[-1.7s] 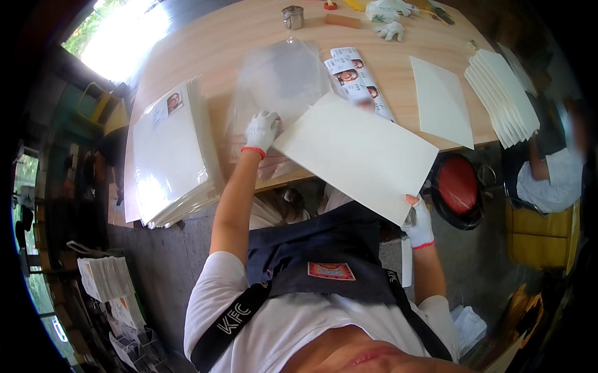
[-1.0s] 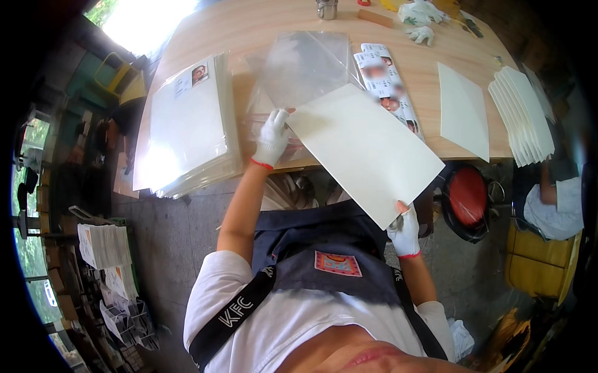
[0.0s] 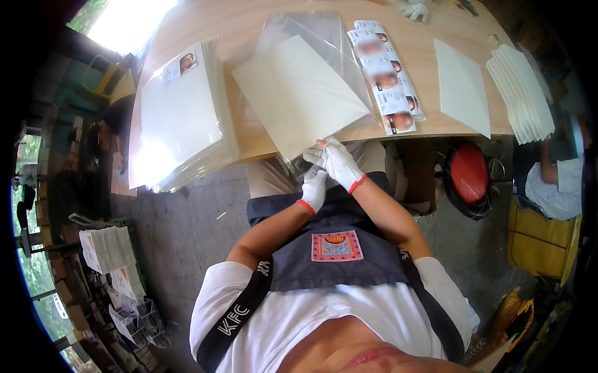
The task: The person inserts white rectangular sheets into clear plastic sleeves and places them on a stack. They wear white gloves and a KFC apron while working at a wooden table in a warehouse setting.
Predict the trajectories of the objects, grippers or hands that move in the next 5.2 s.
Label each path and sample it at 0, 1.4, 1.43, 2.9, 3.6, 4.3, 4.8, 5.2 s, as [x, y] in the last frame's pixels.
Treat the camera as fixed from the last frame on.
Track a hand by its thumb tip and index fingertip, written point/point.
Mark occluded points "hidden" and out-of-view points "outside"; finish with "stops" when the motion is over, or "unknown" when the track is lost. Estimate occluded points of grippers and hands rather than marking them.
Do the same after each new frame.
white rectangular sheet: [299, 95] [288, 103] [288, 103] [304, 124] [309, 116] stops
clear plastic sleeve: [304, 98] [293, 108] [293, 108] [304, 126] [309, 117] stops
white label backing strip: [382, 81] [382, 81] [382, 81] [382, 81] [383, 76] [385, 80] [375, 74] [371, 73]
portrait label sticker: [396, 114] [396, 114] [396, 114] [396, 114] [393, 105] [397, 106] [389, 98] [388, 96]
portrait label sticker: [381, 75] [381, 75] [381, 75] [381, 75] [381, 75] [378, 77] [367, 72] [366, 72]
portrait label sticker: [366, 42] [366, 42] [366, 42] [366, 42] [366, 42] [369, 44] [353, 40] [352, 39]
left hand: [324, 169]/[327, 161] [281, 177]/[287, 181] [281, 177]/[287, 181] [260, 177]/[262, 179] [353, 145]/[355, 138] [376, 125]/[378, 126] [378, 116]/[380, 120] [378, 114]/[380, 118]
right hand: [322, 146]/[321, 146] [295, 182]/[297, 176] [293, 182]/[295, 177] [361, 155]/[361, 159] [399, 126]/[396, 117] [390, 124]/[394, 123] [387, 112]/[390, 111] [386, 110]/[389, 112]

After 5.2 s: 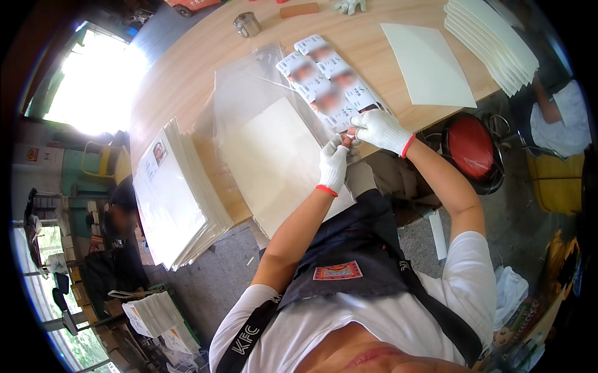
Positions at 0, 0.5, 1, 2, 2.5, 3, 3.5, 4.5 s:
white rectangular sheet: [278, 165] [278, 165] [278, 165] [278, 165] [278, 165] [292, 167] [196, 181] [171, 199]
clear plastic sleeve: [278, 167] [278, 167] [278, 167] [278, 167] [278, 167] [292, 168] [197, 182] [171, 199]
white label backing strip: [325, 98] [325, 100] [356, 99] [324, 95] stops
portrait label sticker: [343, 122] [342, 124] [379, 73] [274, 125] [278, 122] [280, 127] [173, 133] [155, 160]
left hand: [347, 137]/[351, 139] [348, 138]/[353, 141] [346, 144]/[350, 147] [274, 140]/[270, 131] [288, 128]/[275, 115] [283, 213]/[261, 201] [185, 257]/[183, 253] [165, 241]/[146, 240]
right hand: [352, 131]/[358, 130] [355, 133]/[361, 133] [378, 58]/[380, 61] [305, 125]/[296, 118] [321, 137]/[318, 132] [360, 197]/[364, 199] [282, 198]/[282, 199] [464, 103]/[459, 110]

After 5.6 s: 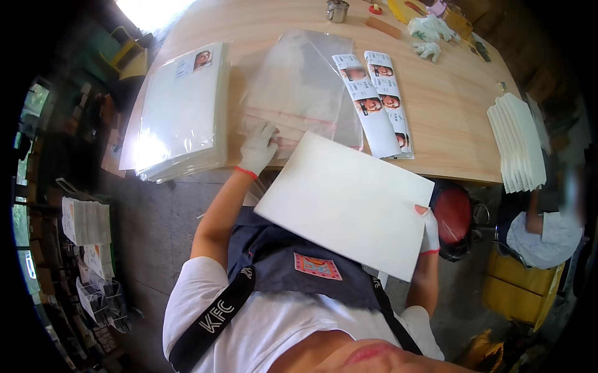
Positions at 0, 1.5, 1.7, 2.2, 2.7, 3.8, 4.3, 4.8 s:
white rectangular sheet: [348, 202] [323, 128] [311, 115] [315, 116] [311, 121] [300, 142] stops
clear plastic sleeve: [292, 93] [319, 123] [312, 121] [315, 122] [310, 127] [300, 144] stops
white label backing strip: [368, 104] [368, 104] [368, 104] [368, 104] [368, 104] [369, 106] [362, 140] [355, 132]
portrait label sticker: [366, 99] [366, 99] [366, 99] [366, 99] [366, 99] [367, 97] [367, 128] [360, 119]
portrait label sticker: [350, 68] [350, 68] [350, 68] [350, 68] [350, 68] [352, 68] [354, 93] [330, 89]
left hand: [269, 140]/[274, 132] [318, 187]/[322, 185] [312, 188]/[318, 187] [274, 187]/[280, 189] [257, 188]/[257, 182] [257, 166]/[258, 160] [359, 150]/[357, 147] [368, 136]/[366, 135]
right hand: [417, 206]/[406, 200] [350, 181]/[345, 176] [333, 179]/[326, 172] [284, 192]/[285, 183] [409, 245]/[412, 242] [382, 158]/[382, 148] [368, 184]/[371, 173] [377, 132]/[378, 129]

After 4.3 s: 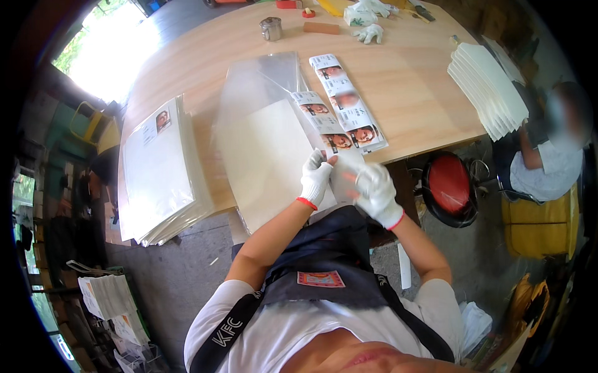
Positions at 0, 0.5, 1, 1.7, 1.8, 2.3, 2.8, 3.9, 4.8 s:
white rectangular sheet: [273, 163] [273, 163] [273, 163] [273, 163] [273, 163] [273, 163] [275, 169] [155, 170] [151, 173]
clear plastic sleeve: [273, 165] [273, 165] [273, 165] [273, 165] [273, 165] [273, 165] [276, 170] [155, 169] [151, 173]
white rectangular sheet: hidden hidden hidden hidden hidden hidden [425, 72] [425, 72] [437, 73]
white label backing strip: [335, 145] [328, 136] [356, 119] [367, 110] stops
portrait label sticker: [332, 133] [324, 126] [419, 55] [269, 121] [271, 120] [268, 128] [265, 126] [153, 125] [150, 128]
portrait label sticker: [311, 104] [288, 106] [317, 93] [351, 80] stops
left hand: [333, 156]/[331, 153] [338, 139]/[335, 139] [338, 132]/[336, 119] [269, 154]/[267, 141] [265, 137]/[261, 125] [272, 144]/[260, 129] [262, 231]/[244, 219] [141, 222]/[139, 215] [279, 173]/[273, 156]
right hand: [349, 187]/[349, 175] [344, 133]/[344, 130] [422, 35]/[424, 42] [299, 122]/[289, 114] [300, 125]/[290, 117] [271, 129]/[265, 114] [346, 173]/[355, 172] [193, 176]/[196, 154] [471, 123]/[472, 128]

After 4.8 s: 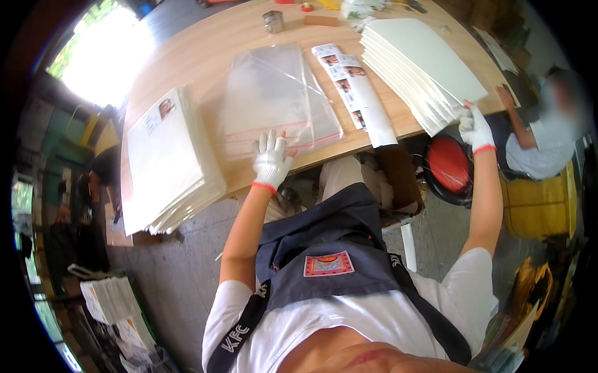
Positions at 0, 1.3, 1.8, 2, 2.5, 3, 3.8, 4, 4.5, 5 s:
white rectangular sheet: [432, 58] [340, 153] [335, 151] [333, 154] [279, 122] [279, 123] [276, 128] [277, 138] [279, 143] [280, 142]
clear plastic sleeve: [266, 101] [266, 101] [278, 101] [281, 107] [282, 125] [283, 126] [279, 132] [277, 140] [279, 145] [280, 144]
white label backing strip: [367, 98] [367, 98] [367, 98] [367, 98] [367, 98] [367, 98] [367, 98] [367, 98] [369, 102] [375, 152]
portrait label sticker: [352, 67] [352, 67] [352, 67] [352, 67] [352, 67] [352, 67] [352, 67] [352, 67] [353, 68] [357, 108]
left hand: [290, 154]/[284, 138] [252, 149]/[261, 134] [287, 130]/[292, 120] [304, 158]/[311, 152] [304, 185]/[307, 182] [278, 197]/[282, 197] [275, 193]/[272, 193] [263, 197]/[259, 202] [252, 193]/[249, 191] [355, 135]/[357, 135]
right hand: [465, 102]/[466, 106] [395, 181]/[385, 174] [386, 188]/[375, 181] [379, 191]/[370, 188] [323, 158]/[311, 157] [285, 197]/[287, 192] [347, 164]/[339, 149] [334, 153]/[343, 152] [391, 144]/[381, 151] [398, 210]/[399, 210]

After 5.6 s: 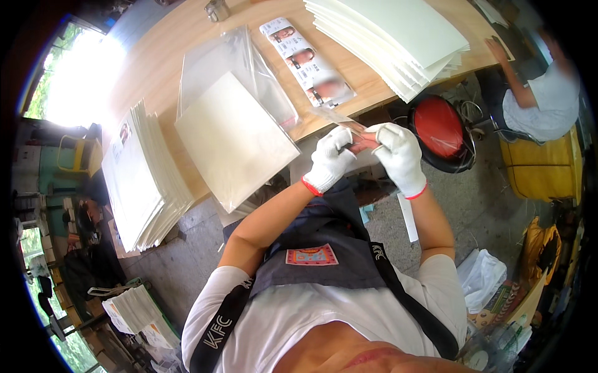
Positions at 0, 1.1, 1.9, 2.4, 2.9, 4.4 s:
white label backing strip: [360, 145] [371, 176] [373, 156] [369, 178] hidden hidden
portrait label sticker: [336, 117] [380, 119] [342, 115] [318, 113] [218, 96] [216, 100]
left hand: [359, 149]/[353, 146] [366, 161]/[365, 154] [351, 162]/[352, 149] [316, 165]/[318, 152] [215, 121]/[211, 112] [235, 205]/[231, 201]
right hand: [366, 143]/[366, 136] [381, 145]/[381, 142] [439, 128]/[436, 131] [344, 112]/[343, 109] [238, 89]/[235, 83] [305, 148]/[311, 154]

